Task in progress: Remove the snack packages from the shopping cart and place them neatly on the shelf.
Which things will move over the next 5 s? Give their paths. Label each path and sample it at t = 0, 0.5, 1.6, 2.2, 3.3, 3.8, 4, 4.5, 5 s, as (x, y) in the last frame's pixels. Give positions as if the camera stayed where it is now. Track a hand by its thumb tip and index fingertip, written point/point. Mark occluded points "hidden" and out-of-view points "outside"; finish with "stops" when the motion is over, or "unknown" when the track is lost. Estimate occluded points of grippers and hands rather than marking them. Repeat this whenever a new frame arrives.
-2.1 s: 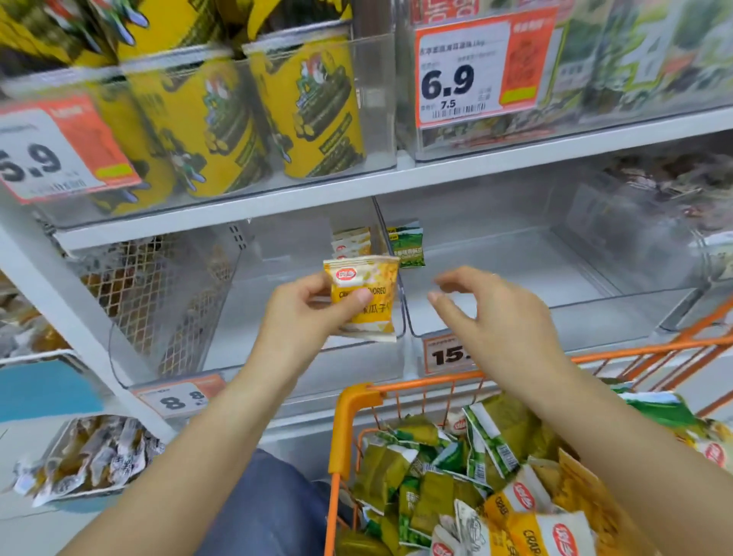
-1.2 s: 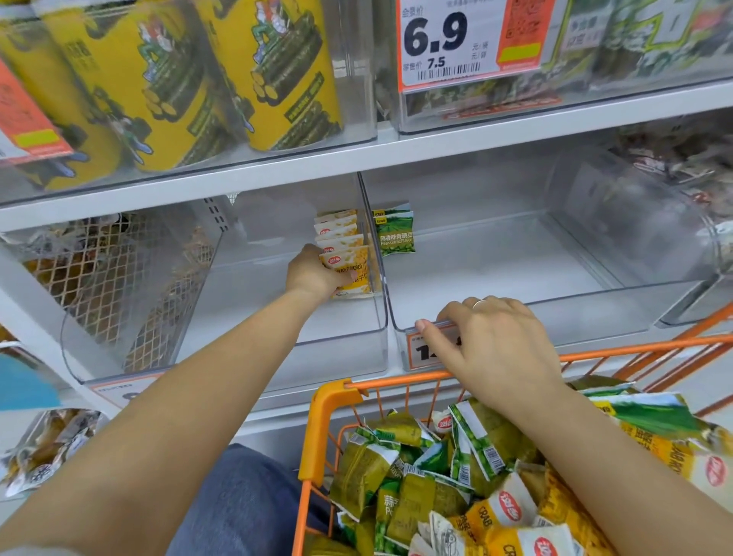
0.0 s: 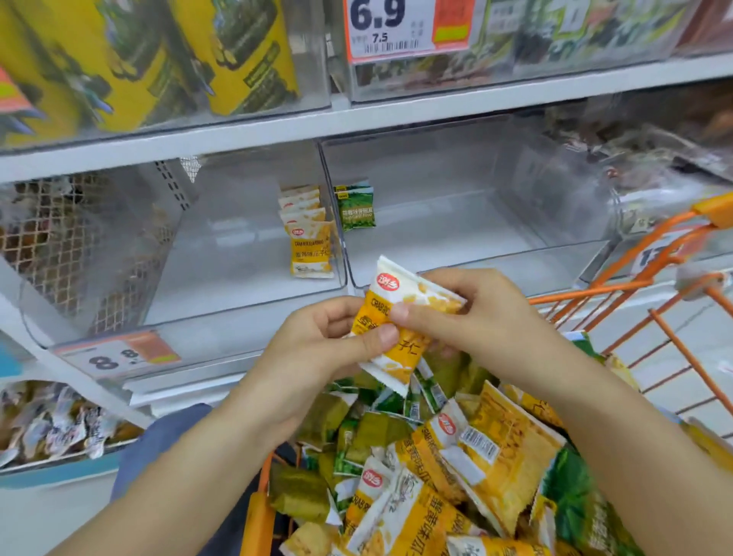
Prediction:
yellow crab roe snack packet: (401, 323) (298, 242) (311, 256) (307, 231) stops
yellow crab roe snack packet: (504, 456) (504, 456) (504, 456) (510, 453) (411, 313) (297, 246) (307, 264) (314, 265) (313, 264)
left hand: (402, 342)/(397, 312) (310, 260)/(307, 246) (320, 254)/(290, 242) (536, 474)/(456, 430) (418, 343)/(418, 311) (292, 248)/(291, 244) (304, 269)/(295, 256) (314, 272)/(298, 255) (315, 275)/(291, 240)
right hand: (384, 310)/(395, 317) (391, 301)/(398, 256) (399, 328)/(397, 290) (445, 277)/(441, 281) (424, 282)/(410, 273) (452, 296)/(418, 258) (444, 306)/(413, 259) (420, 336)/(396, 291) (411, 326)/(399, 291)

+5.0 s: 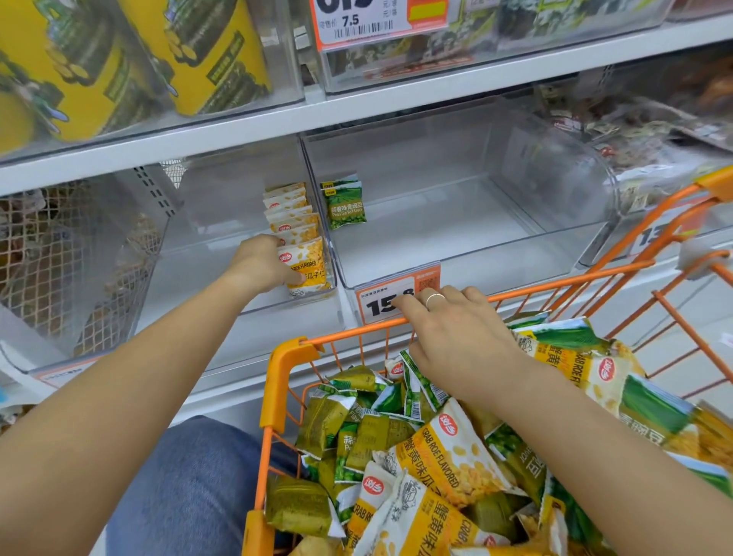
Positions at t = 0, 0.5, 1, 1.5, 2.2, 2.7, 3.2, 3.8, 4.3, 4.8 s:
yellow crab roe snack packet: (305, 266) (297, 250) stops
yellow crab roe snack packet: (448, 457) (448, 457) (413, 376) (414, 314) (357, 212) (334, 205) (306, 272) (312, 273) (292, 252) (292, 252)
green garlic pea packet: (354, 379) (354, 379) (354, 379) (354, 379) (354, 379) (354, 379) (354, 379) (354, 379) (348, 386) (348, 246)
left hand: (307, 277)/(281, 243) (444, 402)/(424, 391) (422, 380)/(410, 345) (424, 312)/(404, 285) (330, 211)/(322, 208) (332, 191)/(331, 190) (311, 272)/(299, 256) (314, 282)/(302, 250) (307, 240)/(313, 243) (339, 236)/(345, 247)
right hand: (407, 326)/(393, 290) (424, 315)/(403, 287) (458, 279)/(436, 279) (425, 284)/(415, 282) (353, 197)/(358, 189) (333, 178)/(329, 187) (311, 234)/(329, 225) (309, 243)/(325, 224) (362, 422)/(373, 401) (341, 239)/(342, 235)

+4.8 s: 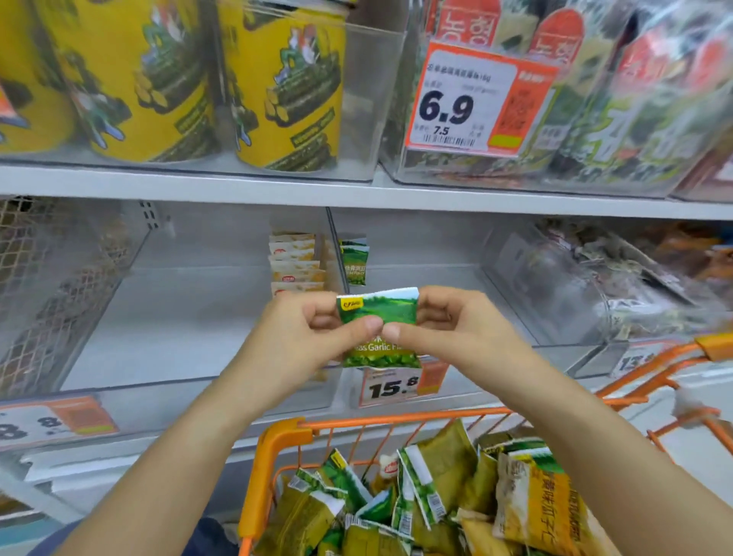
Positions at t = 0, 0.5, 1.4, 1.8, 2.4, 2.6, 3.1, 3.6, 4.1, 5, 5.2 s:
yellow crab roe snack packet: (552, 507) (552, 507) (552, 507) (552, 507) (536, 493) (472, 452) (373, 332) (295, 337) (308, 359) (315, 339) (314, 334)
green garlic pea packet: (379, 329) (368, 275) (361, 266) (356, 270) stops
left hand: (379, 322)/(375, 329) (354, 282)/(342, 268) (355, 279)/(342, 266) (409, 347)/(416, 348) (436, 388)/(435, 402) (451, 401)/(458, 408) (369, 339)/(370, 311) (291, 342)/(275, 336) (310, 381)/(303, 314) (310, 354)/(320, 297) (310, 362)/(321, 291)
right hand: (380, 326)/(379, 319) (357, 272)/(375, 272) (357, 275)/(371, 262) (421, 321)/(427, 326) (533, 517)/(500, 452) (473, 482)/(447, 403) (386, 335)/(380, 330) (352, 332)/(352, 347) (351, 341)/(359, 380) (340, 355)/(358, 368) (357, 345)/(354, 351)

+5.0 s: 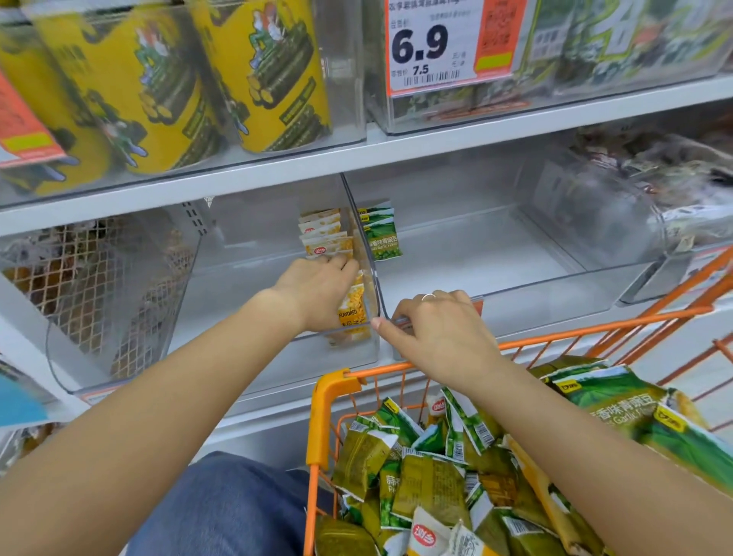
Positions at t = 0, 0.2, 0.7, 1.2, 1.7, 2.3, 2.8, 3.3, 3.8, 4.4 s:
yellow crab roe snack packet: (353, 304) (350, 299) (342, 303) (335, 307) stops
green garlic pea packet: (564, 369) (564, 369) (598, 400) (601, 344) (491, 284) (399, 243) (390, 236) (384, 244) stops
green garlic pea packet: hidden hidden hidden (586, 412) (586, 412) (586, 412) (586, 412) (586, 412) (586, 412) (519, 328)
left hand: (351, 318)/(351, 265) (353, 325)/(351, 260) (500, 316)/(487, 305) (585, 338)/(554, 288) (467, 281)/(453, 275) (385, 261)/(366, 214) (388, 257)/(368, 210) (389, 260)/(369, 214) (472, 351)/(480, 335) (498, 355)/(493, 343)
right hand: (372, 312)/(395, 323) (385, 300)/(385, 307) (589, 375)/(591, 329) (617, 305)/(615, 312) (488, 302)/(505, 276) (397, 250)/(401, 229) (393, 241)/(395, 229) (390, 228)/(414, 173) (532, 366)/(564, 350) (503, 332)/(512, 326)

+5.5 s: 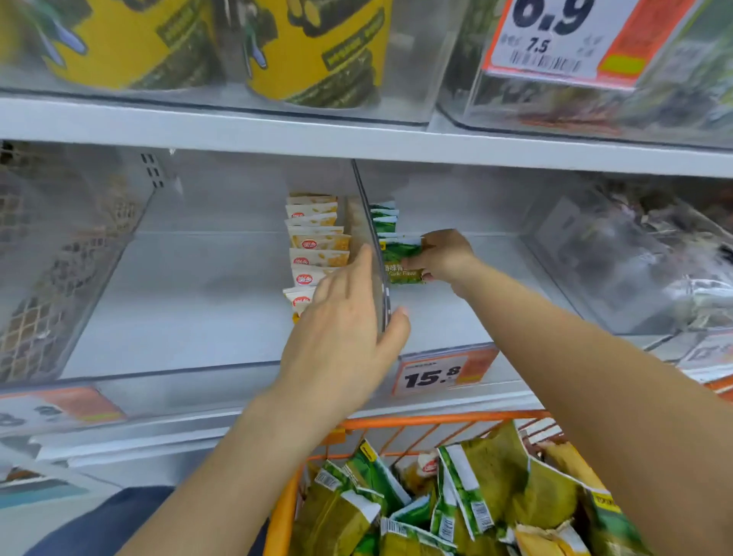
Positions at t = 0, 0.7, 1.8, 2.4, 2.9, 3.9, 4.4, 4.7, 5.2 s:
green garlic pea packet: (401, 260) (391, 256) (391, 247) stops
green garlic pea packet: (545, 495) (545, 495) (540, 482) (501, 383) (456, 307) (417, 318) (408, 271) (395, 260) (394, 271)
left hand: (403, 297)/(369, 230) (411, 303)/(368, 219) (502, 415)/(495, 379) (508, 380)/(507, 343) (397, 284)/(385, 258) (366, 258)/(366, 241) (371, 258)/(374, 243) (374, 262)/(378, 245) (380, 268)/(383, 250)
right hand: (395, 265)/(408, 252) (379, 257)/(401, 244) (538, 452)/(563, 453) (527, 414)/(512, 385) (468, 314)/(472, 292) (431, 316)/(435, 306) (423, 274)/(427, 265) (400, 265)/(415, 260) (375, 274)/(389, 258)

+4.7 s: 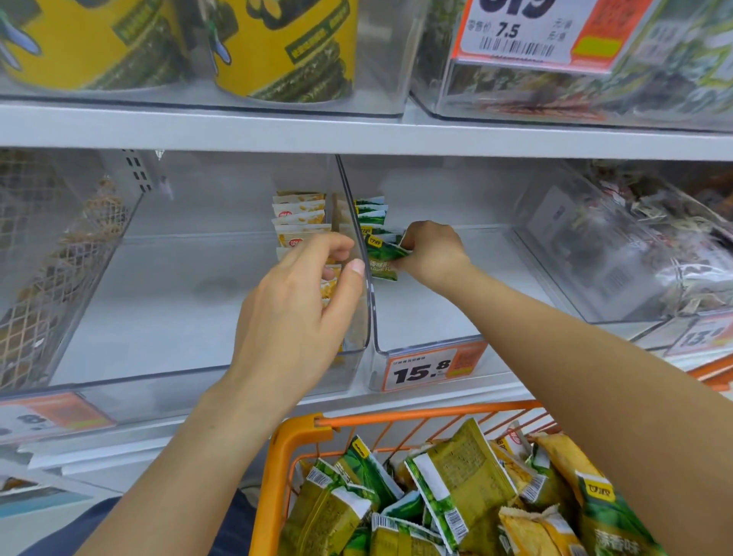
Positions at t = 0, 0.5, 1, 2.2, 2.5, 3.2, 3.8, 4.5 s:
green garlic pea packet: (385, 256) (384, 267) (385, 276) stops
green garlic pea packet: (462, 483) (462, 483) (462, 483) (512, 505) (475, 465) (426, 261) (391, 275) (383, 267)
left hand: (356, 258)/(361, 241) (363, 264)/(366, 246) (362, 267)/(366, 243) outside/(539, 444) (513, 459)/(532, 445) (361, 274)/(360, 258) stops
right hand: (391, 261)/(406, 255) (365, 271)/(379, 254) (369, 246)/(383, 238) (492, 435)/(523, 477) (549, 387)/(521, 403) (426, 271)/(442, 263) (383, 283)/(405, 278) (370, 282)/(388, 254)

